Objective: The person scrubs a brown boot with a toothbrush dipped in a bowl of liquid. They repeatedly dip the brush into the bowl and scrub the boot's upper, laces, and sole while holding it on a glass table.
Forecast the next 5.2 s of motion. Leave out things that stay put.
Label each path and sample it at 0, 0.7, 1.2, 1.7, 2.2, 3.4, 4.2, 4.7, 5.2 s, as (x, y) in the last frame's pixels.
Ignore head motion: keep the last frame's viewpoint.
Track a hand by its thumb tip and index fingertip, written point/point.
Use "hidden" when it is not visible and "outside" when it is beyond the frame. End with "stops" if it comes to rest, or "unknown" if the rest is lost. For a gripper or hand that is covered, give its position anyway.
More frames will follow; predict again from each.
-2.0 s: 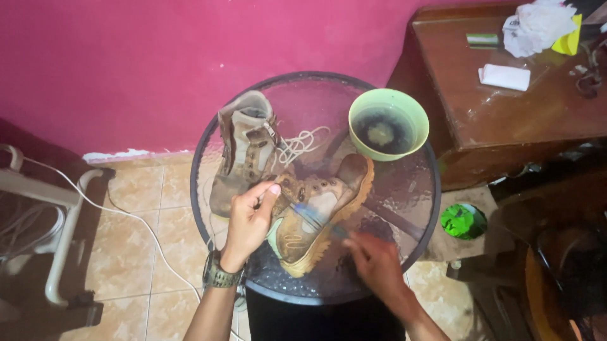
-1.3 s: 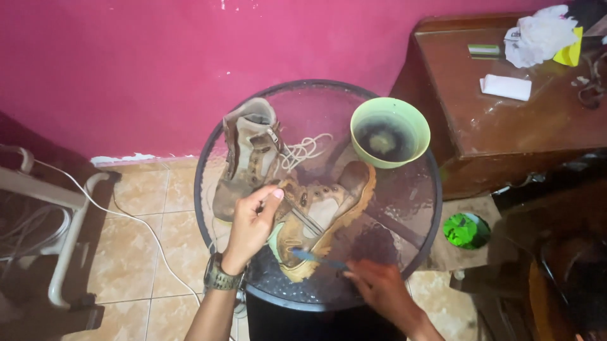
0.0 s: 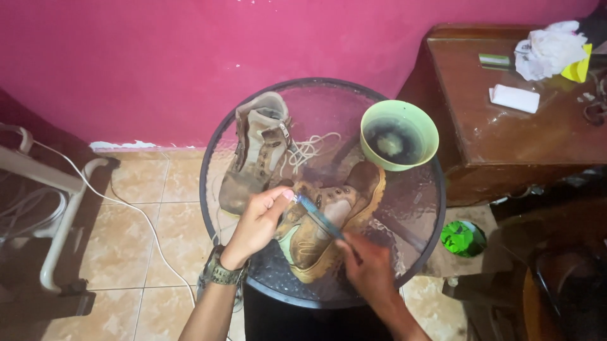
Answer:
blue toothbrush: (330, 227) (325, 233) (319, 238) (419, 164) (415, 161) (423, 155) (425, 162) (426, 157) (421, 162)
left hand: (290, 193)/(279, 214) (290, 193)/(284, 213) (280, 190)/(297, 191) (304, 223)/(298, 198) (312, 232)/(297, 189) (309, 227)/(300, 193) (308, 231)/(295, 200) (306, 231)/(299, 203) (303, 231)/(296, 207)
right hand: (340, 246)/(342, 234) (339, 250)/(341, 237) (341, 253)/(341, 240) (424, 186)/(424, 175) (424, 165)/(424, 160) (430, 173)/(431, 166) (431, 177)/(432, 168) stops

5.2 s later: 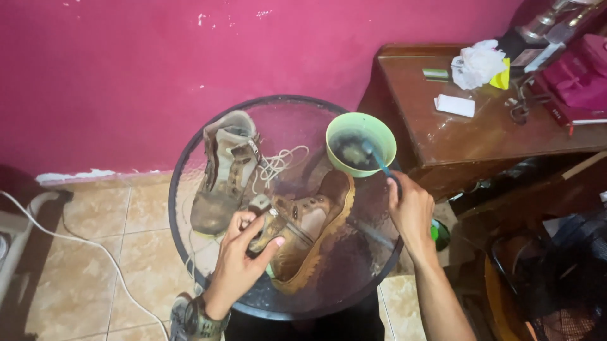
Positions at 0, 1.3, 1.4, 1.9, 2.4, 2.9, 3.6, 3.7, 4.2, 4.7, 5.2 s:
blue toothbrush: (383, 167) (398, 160) (390, 164) (321, 244) (313, 248) (311, 245) (296, 250) (293, 263) (299, 249) (310, 264) (317, 242)
brown boot with tan sole: (306, 228) (303, 233) (301, 226) (299, 230) (301, 232) (298, 230) (298, 232) (299, 234) (298, 236) (300, 239) (302, 234)
left hand: (279, 242)/(270, 219) (275, 247)/(265, 212) (275, 248)/(265, 211) (261, 243)/(258, 212) (260, 241)/(261, 214) (254, 236)/(258, 213) (249, 254)/(262, 217) (255, 255)/(263, 216) (257, 262)/(263, 219) stops
right hand: (393, 183)/(393, 175) (403, 181)/(403, 172) (402, 182)/(402, 174) (334, 258)/(330, 248) (326, 260)/(324, 254) (324, 258)/(323, 256) (318, 264)/(313, 258) (317, 268)/(312, 262) (319, 266)/(314, 257) (337, 279)/(324, 269) (334, 270)/(333, 268)

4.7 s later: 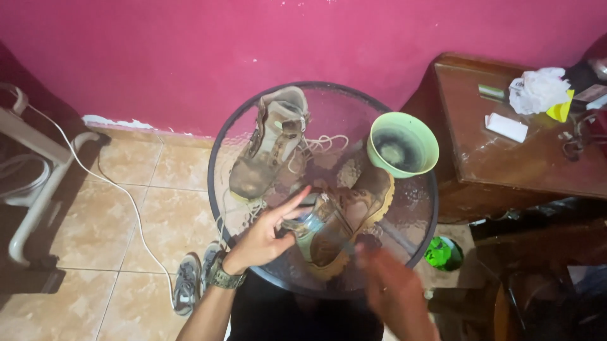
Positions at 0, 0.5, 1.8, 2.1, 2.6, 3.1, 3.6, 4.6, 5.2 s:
blue toothbrush: (343, 244) (354, 226) (328, 250) (326, 249) (321, 252) (327, 257) (339, 246) (330, 250) (325, 256)
right hand: (366, 265)/(356, 252) (366, 255)/(365, 254) (352, 261)/(350, 262) (350, 261)/(346, 254) (347, 267)/(342, 260) (352, 267)/(345, 257) (357, 261)/(359, 272) (350, 259)/(352, 266) (347, 266)/(347, 265)

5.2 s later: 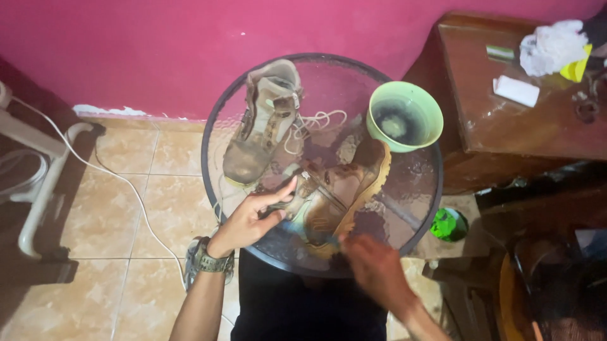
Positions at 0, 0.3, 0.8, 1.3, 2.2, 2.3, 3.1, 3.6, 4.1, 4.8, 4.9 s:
blue toothbrush: (325, 238) (337, 231) (330, 237) (332, 233) (336, 235) (355, 207) (334, 233) (346, 226) (355, 215) (325, 252) (352, 223)
left hand: (285, 214)/(297, 179) (286, 215)/(295, 181) (291, 208)/(293, 174) (292, 208)/(295, 176) (282, 193)/(282, 165) (282, 193)/(281, 162) (285, 196)/(292, 168) stops
right hand: (348, 247)/(348, 245) (353, 241)/(349, 239) (354, 245)/(353, 241) (361, 241)/(352, 234) (362, 245)/(357, 240) (367, 232)/(367, 233) (356, 238)/(359, 243) (369, 239)/(363, 236) (371, 237)/(368, 234) (350, 261)/(344, 256) (367, 247)/(363, 250)

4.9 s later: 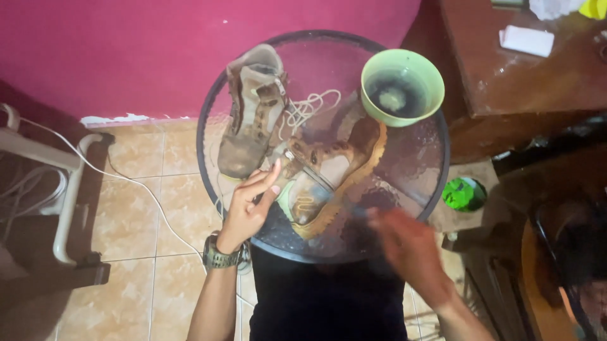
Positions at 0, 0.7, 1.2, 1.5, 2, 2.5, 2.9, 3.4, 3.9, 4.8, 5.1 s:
blue toothbrush: (350, 207) (342, 231) (355, 228) (351, 237) (357, 235) (359, 228) (362, 219) (353, 217) (367, 218) (359, 229) (352, 225)
right hand: (367, 230)/(363, 234) (368, 241)/(368, 241) (374, 236)/(373, 233) (371, 243)/(370, 244) (377, 245)/(377, 244) (373, 239)/(373, 236) (374, 235)/(373, 232) (370, 226)/(368, 222) (378, 225)/(377, 221) (369, 237)/(368, 235) (365, 232)/(364, 233)

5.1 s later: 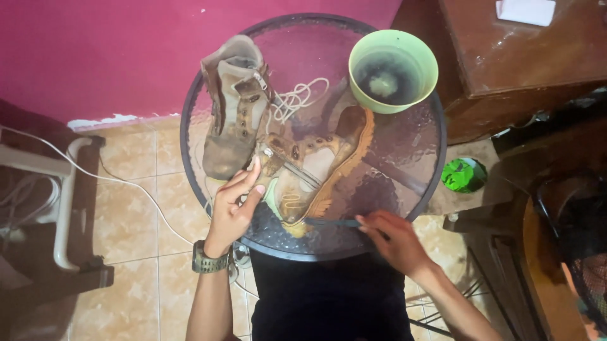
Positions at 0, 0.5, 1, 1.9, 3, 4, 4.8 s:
blue toothbrush: (344, 223) (347, 233) (358, 223) (347, 200) (352, 182) (361, 174) (372, 161)
brown boot with tan sole: (314, 170) (312, 169) (312, 169) (309, 168) (303, 165) stops
left hand: (261, 186)/(260, 160) (261, 186)/(259, 159) (260, 186)/(259, 158) (258, 187)/(254, 159) (252, 189)/(247, 161) stops
right hand: (358, 229)/(358, 230) (362, 238)/(364, 238) (375, 230)/(372, 225) (364, 205)/(364, 203) (365, 190)/(366, 190) (376, 181)/(378, 176) (385, 170)/(386, 162)

